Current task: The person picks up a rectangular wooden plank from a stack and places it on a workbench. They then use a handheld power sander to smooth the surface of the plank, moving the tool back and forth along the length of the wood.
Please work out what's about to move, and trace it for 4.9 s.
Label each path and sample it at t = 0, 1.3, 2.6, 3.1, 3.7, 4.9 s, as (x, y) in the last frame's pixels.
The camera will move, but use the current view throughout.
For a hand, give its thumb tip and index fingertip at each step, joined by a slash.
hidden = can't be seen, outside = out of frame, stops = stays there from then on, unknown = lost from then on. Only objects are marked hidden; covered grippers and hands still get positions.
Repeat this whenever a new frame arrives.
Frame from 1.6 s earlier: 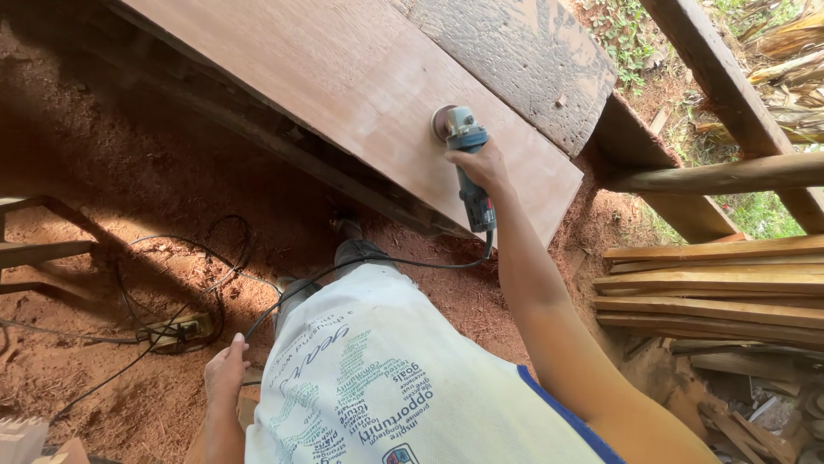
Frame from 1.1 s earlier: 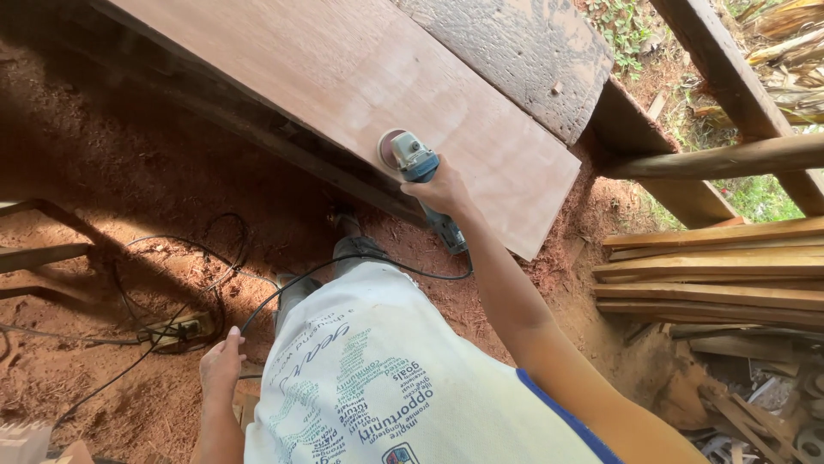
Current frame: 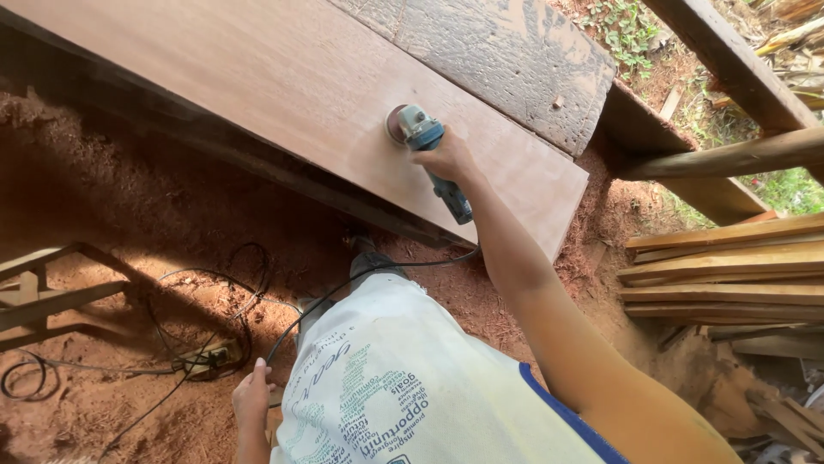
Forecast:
blue handheld power sander: (429, 150) (488, 179) (467, 142) (414, 172) (380, 172) (428, 108)
right hand: (411, 158)/(429, 136) (471, 180)/(483, 170) (449, 143)/(461, 133) (401, 185)/(421, 160) (365, 188)/(388, 154) (406, 115)/(428, 96)

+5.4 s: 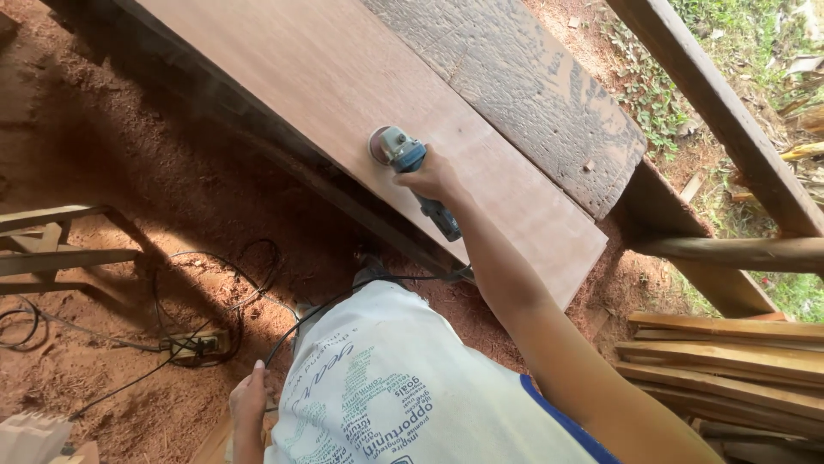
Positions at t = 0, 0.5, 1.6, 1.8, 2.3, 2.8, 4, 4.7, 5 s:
blue handheld power sander: (412, 170) (387, 176) (426, 118) (435, 115) (445, 134) (413, 169) (415, 163) (472, 150) (453, 174)
right hand: (395, 179)/(419, 156) (372, 190)/(393, 159) (406, 122)/(420, 113) (415, 116)/(432, 107) (426, 140)/(443, 129) (397, 180)/(419, 155) (396, 171)/(412, 151) (450, 155)/(460, 146) (434, 178)/(446, 166)

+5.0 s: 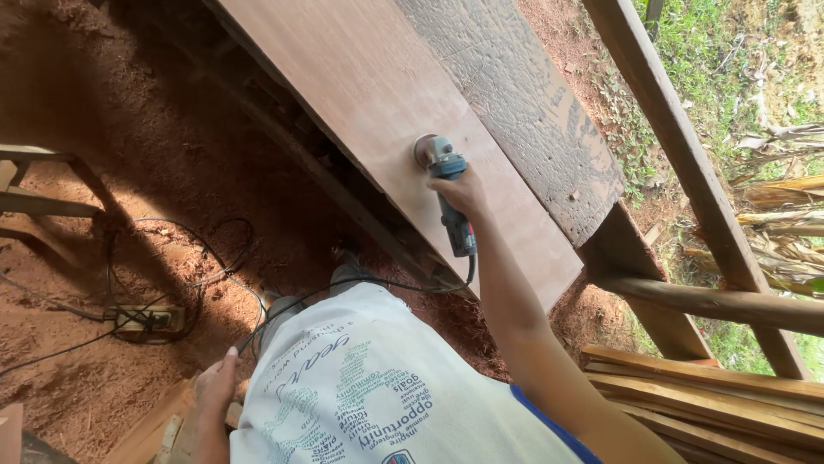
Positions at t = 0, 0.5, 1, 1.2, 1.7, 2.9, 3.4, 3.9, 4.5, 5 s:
blue handheld power sander: (448, 180) (407, 188) (382, 161) (393, 160) (461, 150) (374, 177) (356, 148) (386, 111) (434, 87) (415, 136)
black power cord: (251, 336) (244, 330) (245, 336) (245, 333) (246, 313) (250, 333) (247, 333) (234, 329) (232, 328) (235, 321)
left hand: (235, 349)/(239, 364) (226, 342)/(234, 355) (230, 349)/(236, 363) (230, 345)/(239, 358) (234, 329)/(242, 340) (237, 346)/(242, 359) (232, 348)/(241, 359) (218, 343)/(229, 355) (216, 339)/(227, 354) (219, 333)/(230, 347)
right hand: (430, 182)/(442, 173) (388, 193)/(410, 175) (366, 170)/(391, 150) (375, 169)/(399, 151) (441, 146)/(454, 143) (356, 190)/(377, 164) (337, 159)/(357, 133) (367, 115)/(379, 106) (414, 87)/(426, 83) (395, 140)/(414, 124)

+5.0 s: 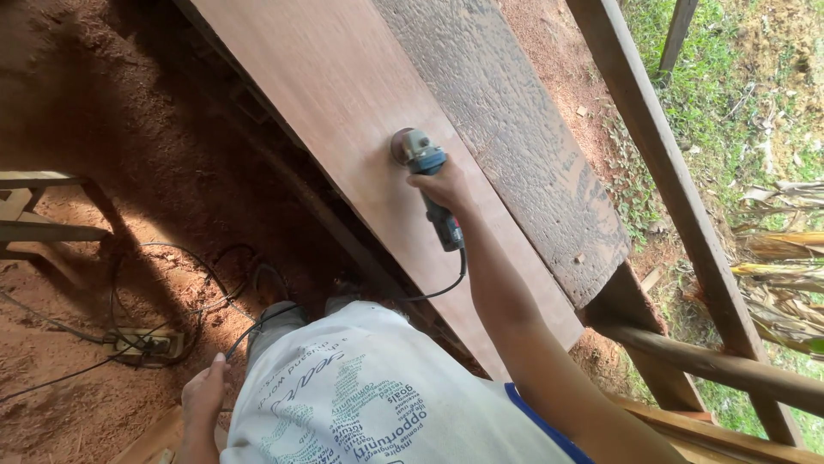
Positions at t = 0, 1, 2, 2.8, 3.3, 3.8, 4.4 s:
blue handheld power sander: (430, 175) (448, 151) (378, 201) (473, 186) (435, 227) (404, 201) (359, 156)
black power cord: (238, 342) (235, 346) (235, 341) (235, 343) (237, 334) (210, 331) (200, 342)
left hand: (222, 354)/(230, 368) (217, 357)/(225, 371) (219, 354)/(224, 370) (218, 354)/(225, 370) (218, 344)/(222, 358) (194, 342)/(199, 356) (181, 360)/(192, 373)
right hand: (411, 179)/(429, 163) (430, 153)/(442, 146) (362, 214)/(386, 186) (452, 184)/(463, 179) (415, 228)/(435, 210) (384, 205)/(408, 187) (338, 158)/(359, 140)

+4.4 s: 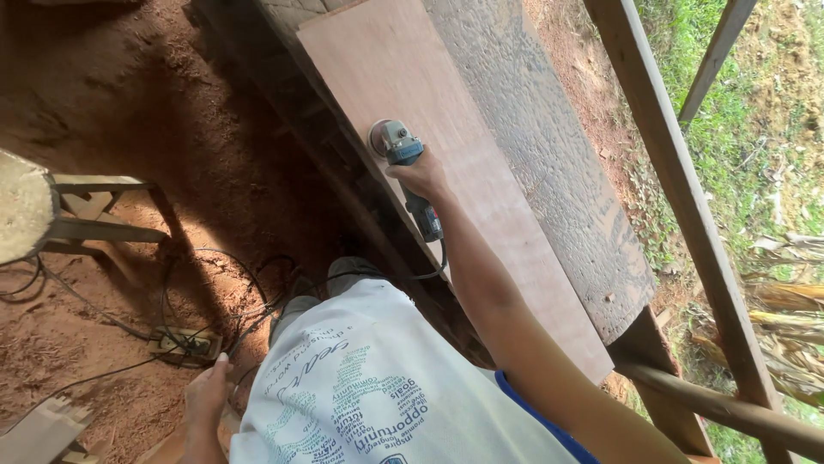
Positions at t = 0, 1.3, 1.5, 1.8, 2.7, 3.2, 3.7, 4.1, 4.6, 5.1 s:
blue handheld power sander: (407, 168) (470, 155) (442, 165) (425, 181) (481, 167) (447, 162) (373, 147) (415, 123) (462, 117) (409, 148)
black power cord: (241, 338) (239, 325) (242, 326) (242, 327) (240, 316) (244, 305) (234, 325) (235, 325) (235, 328) (230, 309)
left hand: (224, 353)/(231, 367) (221, 335)/(227, 351) (226, 335)/(233, 351) (223, 336)/(230, 350) (221, 325)/(230, 341) (225, 314)/(233, 332) (218, 336)/(229, 353) (219, 337)/(229, 353) (219, 338)/(230, 354) (215, 317)/(224, 331)
right hand: (388, 168)/(407, 152) (451, 152)/(464, 146) (427, 165)/(441, 158) (406, 185)/(430, 172) (464, 163)/(479, 161) (431, 165)/(449, 155) (358, 153)/(384, 136) (397, 125)/(413, 116) (443, 114)/(460, 110) (392, 150)/(413, 135)

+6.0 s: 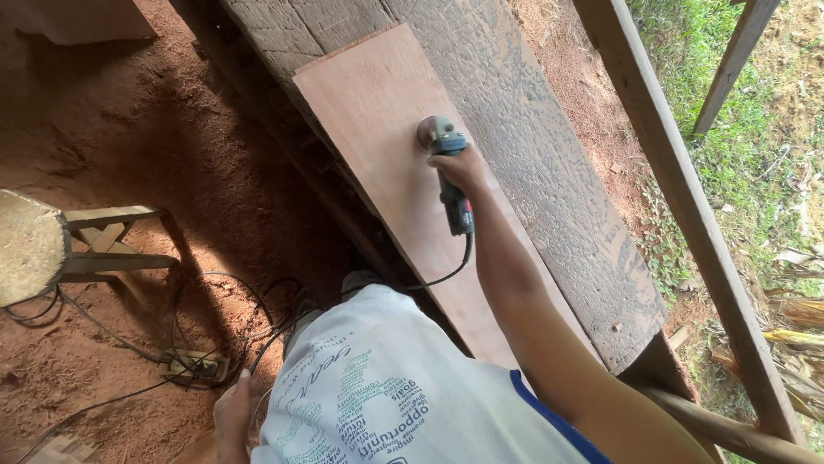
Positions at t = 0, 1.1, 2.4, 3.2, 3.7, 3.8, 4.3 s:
blue handheld power sander: (449, 162) (405, 209) (452, 226) (405, 216) (391, 169) (400, 161) (451, 136)
black power cord: (259, 356) (258, 339) (270, 339) (267, 354) (262, 354) (260, 354) (256, 359)
left hand: (244, 370)/(255, 383) (244, 353)/(249, 367) (257, 350)/(257, 363) (255, 365)/(264, 381) (251, 369)/(258, 382) (249, 369)/(257, 380) (240, 372)/(251, 382)
right hand: (430, 162)/(443, 157) (390, 218)/(412, 194) (431, 227)/(453, 212) (388, 225)/(409, 202) (374, 175)/(397, 158) (381, 166)/(402, 151) (431, 136)/(444, 132)

